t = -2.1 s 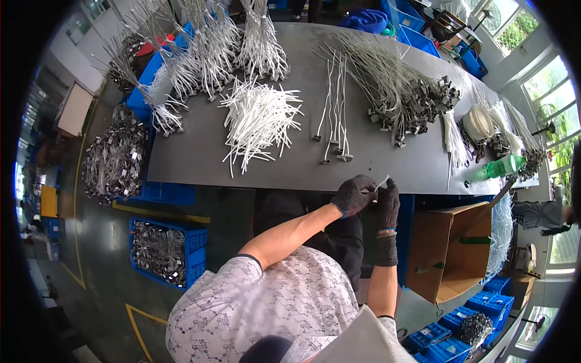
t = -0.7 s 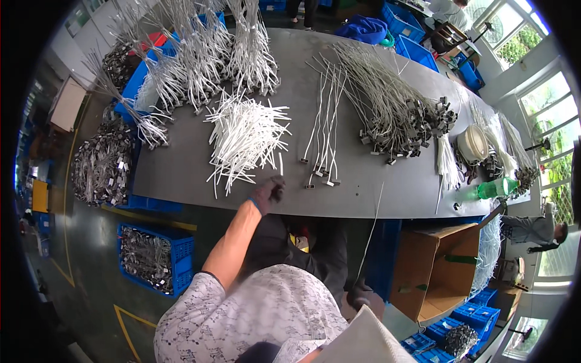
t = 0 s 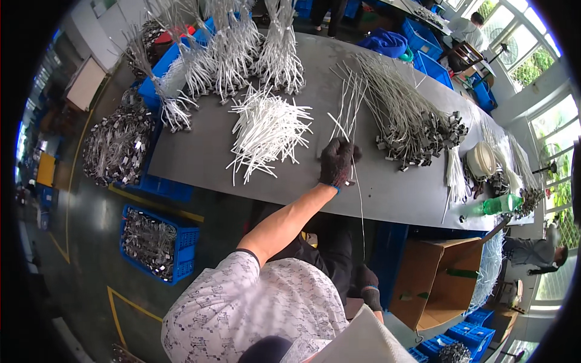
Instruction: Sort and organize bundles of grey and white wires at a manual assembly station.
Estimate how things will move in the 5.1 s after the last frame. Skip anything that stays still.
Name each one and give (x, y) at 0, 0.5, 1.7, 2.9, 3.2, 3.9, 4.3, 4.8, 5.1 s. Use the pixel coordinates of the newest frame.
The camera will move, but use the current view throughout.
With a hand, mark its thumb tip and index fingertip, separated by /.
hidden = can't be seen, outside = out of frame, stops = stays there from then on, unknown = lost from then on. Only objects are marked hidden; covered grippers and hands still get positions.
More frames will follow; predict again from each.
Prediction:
grey wire with connector: (361, 209) (376, 136) (353, 130) hidden hidden hidden hidden hidden hidden
white sleeve tube: (339, 126) (374, 183) (349, 174) hidden hidden hidden hidden hidden hidden
grey wire with connector: hidden hidden hidden (371, 236) (371, 213) (355, 205) (358, 167) (351, 151) (350, 134)
white sleeve tube: hidden hidden hidden hidden (312, 165) (345, 142) (363, 206) (352, 202) (347, 171)
left hand: (353, 144)/(354, 147) (375, 198)/(372, 200) (292, 166)/(281, 167) (294, 160)/(296, 162) (318, 176)/(320, 176) (356, 162)/(356, 166) (368, 190)/(367, 194) (362, 194)/(355, 197) (331, 159)/(323, 161)
right hand: (358, 270)/(359, 269) (369, 219)/(370, 210) (394, 139)/(389, 139) (353, 293)/(353, 288) (356, 277)/(355, 273) (356, 270)/(356, 267) (353, 244)/(353, 239) (366, 212)/(364, 205) (397, 178)/(403, 174)

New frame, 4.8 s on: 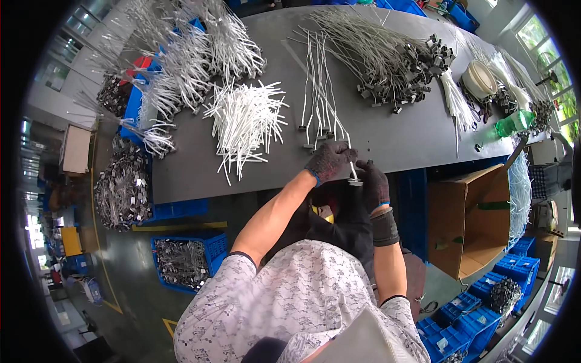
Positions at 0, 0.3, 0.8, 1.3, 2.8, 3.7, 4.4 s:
grey wire with connector: (332, 111) (328, 94) (328, 94) hidden hidden hidden hidden
white sleeve tube: (351, 163) (337, 133) (337, 133) hidden hidden hidden hidden
grey wire with connector: hidden hidden (397, 108) (389, 168) (326, 99) (330, 93) hidden
white sleeve tube: hidden hidden hidden (303, 128) (338, 131) (340, 131) hidden
left hand: (355, 152)/(350, 158) (314, 126)/(308, 131) (278, 144)/(271, 146) (317, 136)/(317, 137) (340, 140)/(339, 144) (280, 134)/(274, 137) (279, 140)/(282, 138)
right hand: (365, 171)/(362, 163) (391, 124)/(397, 118) (393, 140)/(391, 143) (380, 244)/(382, 242) (359, 138)/(361, 130) (383, 116)/(391, 113) (398, 133)/(394, 136)

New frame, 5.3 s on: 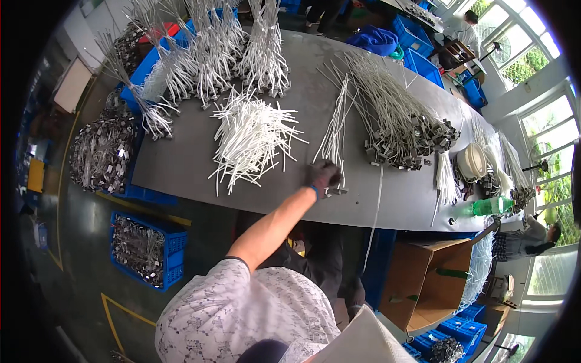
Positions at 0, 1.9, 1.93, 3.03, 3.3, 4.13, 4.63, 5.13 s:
grey wire with connector: (376, 218) (351, 201) (349, 185) (342, 142) hidden hidden hidden hidden
white sleeve tube: (322, 154) (351, 204) (351, 210) (341, 179) hidden hidden hidden hidden
grey wire with connector: hidden hidden hidden hidden (401, 172) (349, 218) (345, 191) (348, 128)
white sleeve tube: hidden hidden hidden hidden hidden (316, 136) (347, 205) (341, 195)
left hand: (337, 166)/(338, 165) (351, 193)/(347, 198) (354, 198)/(347, 202) (290, 156)/(282, 156) (291, 165)/(287, 163) (335, 148)/(338, 151) (351, 166)/(348, 171) (348, 214)/(343, 219)
right hand: (349, 283)/(350, 281) (346, 269)/(348, 263) (348, 257)/(348, 251) (390, 171)/(392, 170) (382, 222)/(385, 218) (355, 275)/(358, 273) (349, 267)/(350, 264) (345, 225)/(346, 212)

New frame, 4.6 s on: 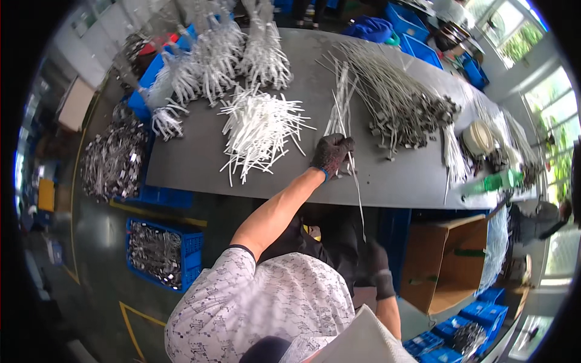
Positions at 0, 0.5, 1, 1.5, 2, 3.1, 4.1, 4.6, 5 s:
grey wire with connector: (351, 168) (345, 104) (342, 120) hidden hidden hidden hidden hidden hidden
white sleeve tube: (355, 181) (347, 170) hidden hidden hidden hidden hidden hidden hidden
grey wire with connector: hidden hidden hidden (390, 142) (392, 147) (359, 191) (325, 120) (325, 120) hidden
white sleeve tube: hidden hidden hidden hidden (294, 157) (321, 117) hidden hidden hidden
grey wire with connector: hidden hidden hidden hidden hidden hidden hidden (387, 138) (386, 215)
left hand: (353, 142)/(352, 148) (356, 188)/(352, 194) (331, 147)/(329, 158) (301, 126)/(294, 130) (299, 135)/(293, 139) (336, 133)/(337, 136) (316, 150)/(311, 154) (291, 148)/(287, 150) (302, 150)/(303, 150)
right hand: (364, 246)/(365, 244) (354, 198)/(353, 185) (373, 176)/(369, 174) (383, 161)/(387, 162) (377, 202)/(372, 201) (364, 257)/(365, 257) (383, 153)/(395, 148) (384, 174)/(380, 177) (368, 279)/(372, 276)

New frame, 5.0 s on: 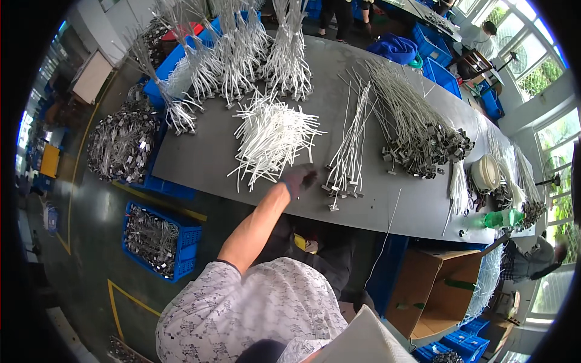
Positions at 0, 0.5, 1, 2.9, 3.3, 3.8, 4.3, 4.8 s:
grey wire with connector: (386, 238) (352, 210) (363, 178) hidden hidden hidden hidden hidden
white sleeve tube: (310, 154) (320, 125) (362, 197) hidden hidden hidden hidden hidden
grey wire with connector: hidden hidden hidden (389, 160) (386, 172) (378, 248) (361, 226) (376, 131)
white sleeve tube: hidden (294, 182) (294, 182) (310, 172) (378, 196) (370, 190) (341, 149) (372, 197)
left hand: (312, 167)/(314, 166) (336, 138)/(339, 142) (371, 182)/(366, 191) (305, 184)/(306, 185) (373, 213)/(372, 213) (372, 201)/(371, 203) (355, 162)/(355, 166) (373, 203)/(373, 205)
right hand: (359, 298)/(362, 296) (362, 272)/(363, 270) (361, 243)/(364, 237) (385, 204)/(383, 205) (379, 227)/(381, 221) (358, 297)/(359, 296) (351, 287)/(355, 283) (374, 227)/(371, 222)

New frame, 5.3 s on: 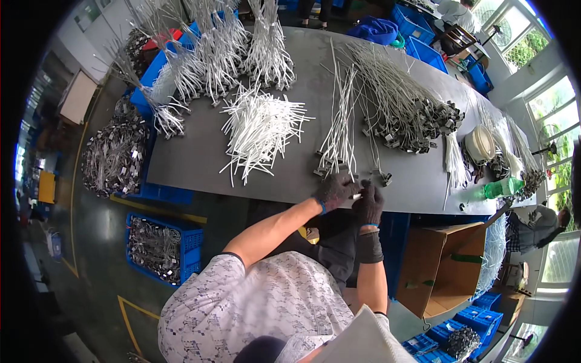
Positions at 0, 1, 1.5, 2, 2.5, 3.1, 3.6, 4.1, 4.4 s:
grey wire with connector: hidden (379, 144) (378, 148) (379, 152) (378, 221) (365, 206) (358, 198) (350, 136) (349, 132)
white sleeve tube: hidden hidden (320, 163) (369, 184) (364, 167) (348, 141) (355, 161) (357, 188) (350, 168)
left hand: (356, 184)/(351, 185) (293, 141)/(291, 142) (326, 180)/(325, 180) (381, 200)/(381, 201) (382, 180)/(384, 183) (358, 154)/(359, 157) (361, 178)/(355, 182) (365, 208)/(359, 207) (353, 183)/(348, 186)
right hand: (369, 183)/(363, 181) (378, 199)/(376, 197) (381, 198)/(381, 198) (385, 201)/(384, 197) (371, 281)/(371, 282) (361, 273)/(365, 268) (359, 268)/(362, 265) (378, 200)/(370, 195) (371, 189)/(376, 184)

